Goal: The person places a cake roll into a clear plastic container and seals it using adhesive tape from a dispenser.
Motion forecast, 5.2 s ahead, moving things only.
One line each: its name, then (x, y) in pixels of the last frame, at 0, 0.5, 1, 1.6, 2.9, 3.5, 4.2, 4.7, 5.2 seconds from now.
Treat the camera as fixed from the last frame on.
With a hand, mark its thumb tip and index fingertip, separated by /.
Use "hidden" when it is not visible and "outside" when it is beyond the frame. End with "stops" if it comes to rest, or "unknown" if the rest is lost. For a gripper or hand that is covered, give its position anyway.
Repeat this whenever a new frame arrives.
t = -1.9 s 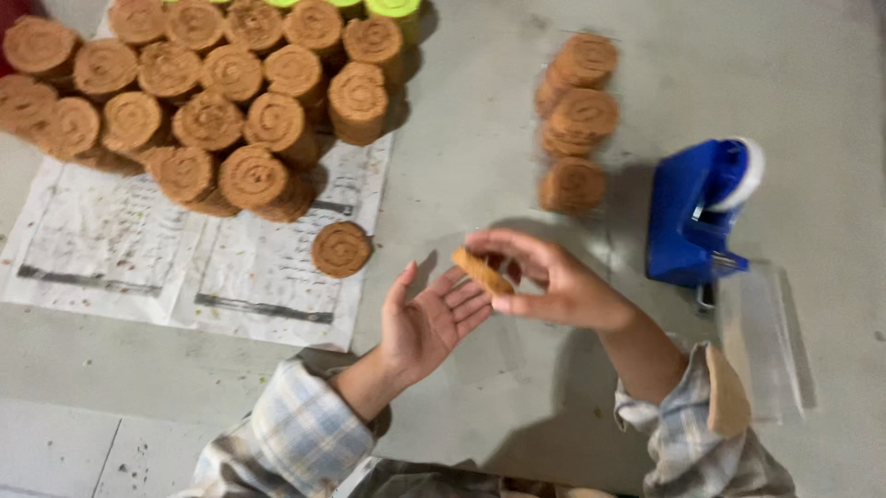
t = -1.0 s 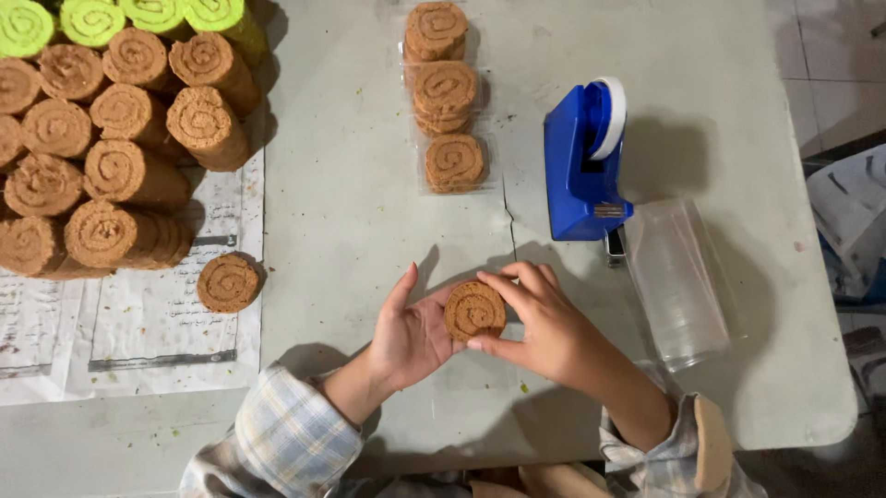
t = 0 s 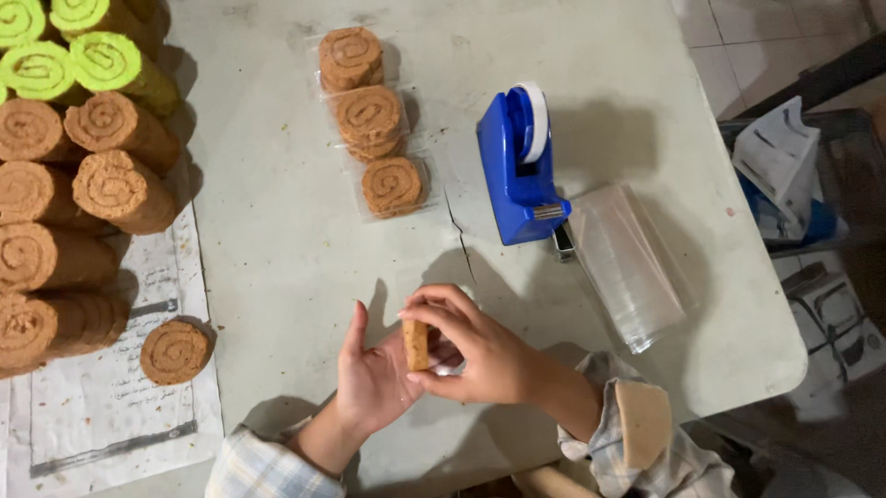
brown cake roll slice: (415, 342) (436, 335) (431, 338) (414, 330) (420, 336) (419, 340) (413, 339) (419, 336) (409, 333)
left hand: (361, 302)/(451, 319) (358, 303)/(441, 299) (361, 302)/(444, 303) (341, 304)/(430, 291) (357, 308)/(433, 299) (345, 303)/(430, 293) (361, 331)/(424, 291) (414, 332)/(430, 292) (349, 300)/(419, 287)
right hand: (414, 376)/(403, 315) (430, 374)/(421, 296) (427, 372)/(417, 296) (456, 337)/(464, 330) (427, 383)/(419, 295) (425, 375)/(415, 300) (433, 348)/(440, 343) (425, 340)/(427, 321) (418, 407)/(399, 313)

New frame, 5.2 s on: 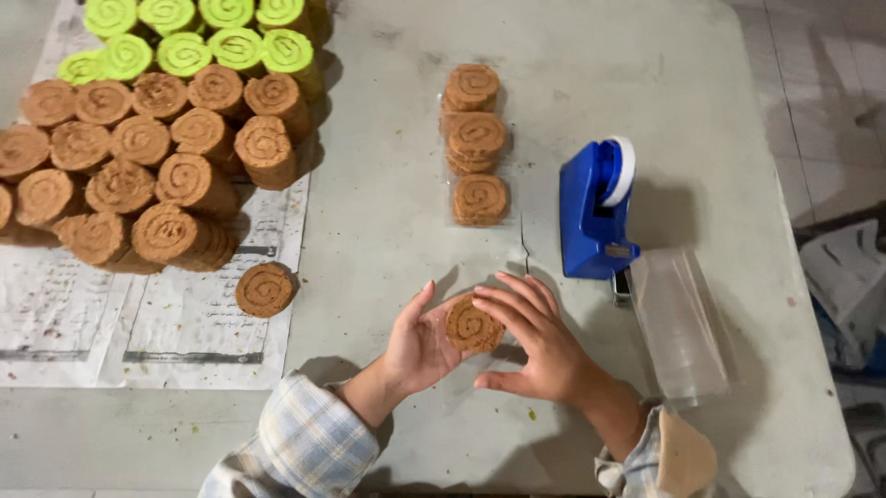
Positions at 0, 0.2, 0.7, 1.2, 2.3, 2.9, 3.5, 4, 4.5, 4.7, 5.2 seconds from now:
brown cake roll slice: (473, 324) (474, 327) (473, 329) (473, 331) (471, 331) (461, 317) (490, 316) (497, 323) (486, 323) stops
clear plastic wrapper: (475, 339) (478, 346) (474, 340) (474, 346) (473, 332) (459, 307) (493, 309) (497, 323) (486, 320) stops
left hand: (428, 281)/(486, 289) (432, 282)/(493, 291) (431, 281)/(495, 295) (429, 278)/(492, 289) (478, 340)/(488, 287) (461, 313)/(465, 269) (395, 296)/(479, 270) (494, 329)/(499, 302) (488, 327)/(485, 304) (488, 328)/(483, 304) (486, 318)/(484, 302)
right hand: (469, 390)/(472, 301) (496, 375)/(476, 298) (488, 382)/(476, 300) (485, 390)/(476, 300) (485, 329)/(495, 323) (479, 336)/(496, 289) (504, 311)/(510, 274) (502, 323)/(515, 269) (512, 317)/(511, 297) (511, 314)/(510, 297) (504, 331)/(511, 294)

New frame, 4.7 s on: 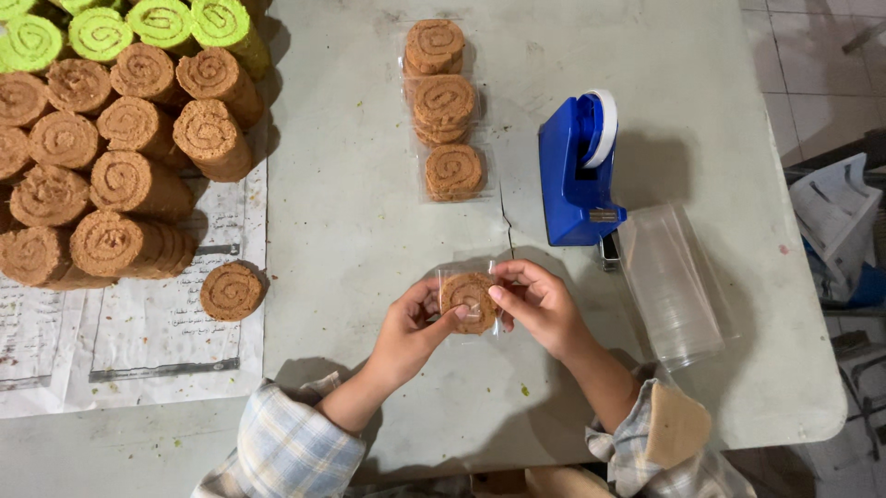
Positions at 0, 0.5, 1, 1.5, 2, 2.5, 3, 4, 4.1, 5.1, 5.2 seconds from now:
right hand: (494, 291)/(493, 273) (487, 310)/(492, 270) (483, 315)/(492, 265) (495, 291)/(492, 266) (489, 294)/(492, 266) (518, 269)/(512, 275) (483, 308)/(494, 259) (488, 301)/(493, 257) (504, 292)/(511, 251) (618, 217)/(621, 218) (616, 224)/(619, 225)

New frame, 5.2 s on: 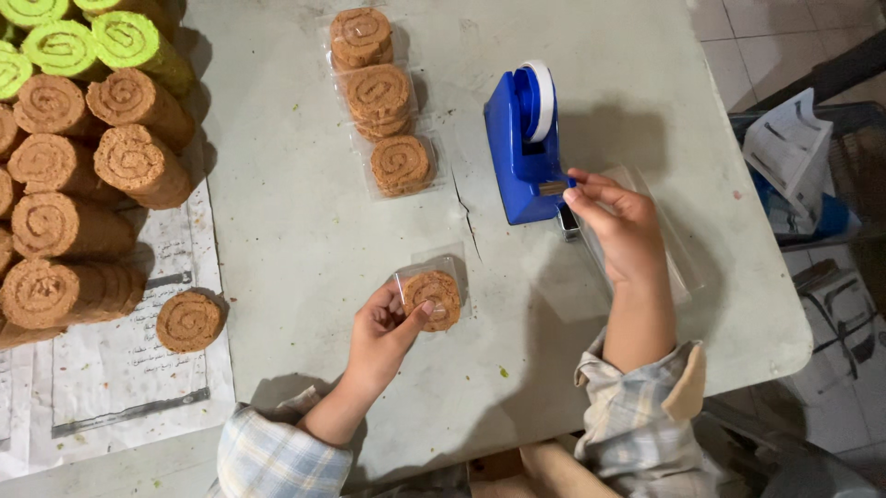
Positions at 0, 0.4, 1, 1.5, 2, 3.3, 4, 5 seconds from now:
piece of clear tape: hidden hidden hidden hidden (551, 203) (548, 205) (556, 207) (462, 273)
right hand: (565, 195)/(569, 196) (555, 200)/(560, 199) (562, 196)/(567, 193) (558, 206)/(565, 201) (554, 216)/(551, 205) (550, 209)/(545, 209) (552, 215)/(555, 217) (461, 290)/(497, 225)

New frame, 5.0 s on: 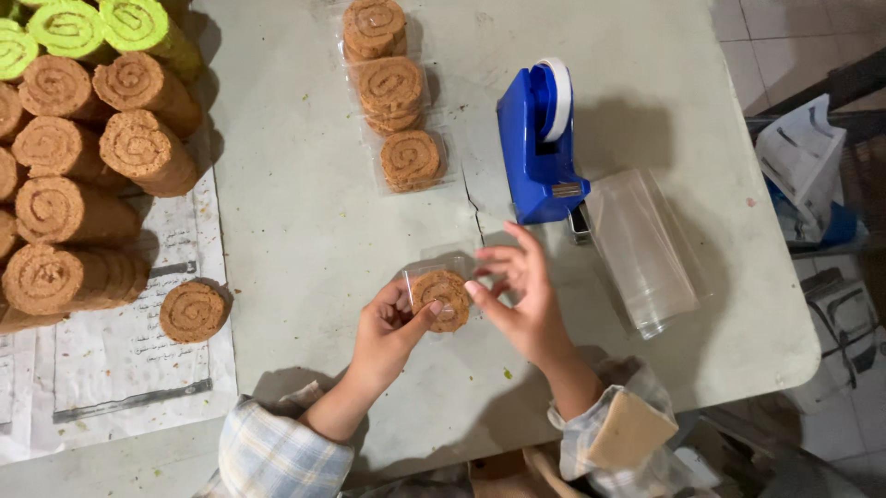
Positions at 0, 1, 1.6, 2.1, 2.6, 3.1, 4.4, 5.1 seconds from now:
brown cake roll slice: (440, 300) (423, 288) (415, 283) (416, 281) (412, 279) (428, 291) (404, 152) (404, 152)
clear plastic wrapper: (439, 296) (422, 285) (414, 281) (416, 280) (412, 278) (428, 290) (404, 153) (404, 153)
left hand: (444, 304)/(436, 280) (427, 293)/(415, 271) (420, 287)/(404, 265) (422, 291)/(404, 266) (425, 293)/(403, 269) (431, 307)/(406, 261) (388, 277)/(381, 247) (388, 275)/(389, 253)
right hand: (469, 290)/(508, 225) (456, 301)/(453, 296) (434, 294)/(435, 289) (433, 287)/(437, 285) (428, 287)/(438, 285) (441, 306)/(462, 223) (393, 223)/(398, 213) (388, 215)/(385, 197)

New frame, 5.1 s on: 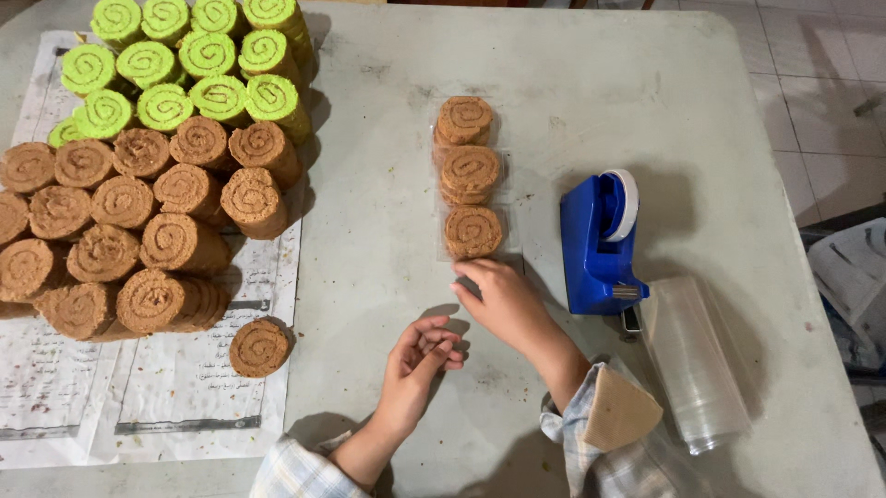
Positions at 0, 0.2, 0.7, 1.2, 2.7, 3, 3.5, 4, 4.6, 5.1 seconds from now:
clear plastic wrapper: hidden hidden (694, 341) (699, 346) (382, 372) (394, 329) (392, 320) (417, 365) (492, 393) (495, 388)
brown cake roll slice: (259, 349) (259, 349) (259, 349) (259, 349) (259, 349) (259, 349) (258, 350) (354, 344) (500, 382) (509, 382)
left hand: (446, 342)/(448, 321) (448, 341)/(450, 320) (446, 350)/(453, 335) (453, 353)/(459, 344) (348, 310)/(382, 294) (350, 315)/(369, 283) (357, 300)/(382, 286) (351, 313)/(403, 299) (462, 320)/(519, 342) (475, 322)/(528, 351)
right hand: (454, 285)/(452, 268) (472, 304)/(469, 304) (643, 367)/(664, 347) (656, 367)/(667, 375) (350, 352)/(343, 322) (269, 390)/(223, 337) (271, 377)/(221, 336) (357, 386)/(323, 311) (521, 428)/(499, 345) (509, 415)/(496, 352)

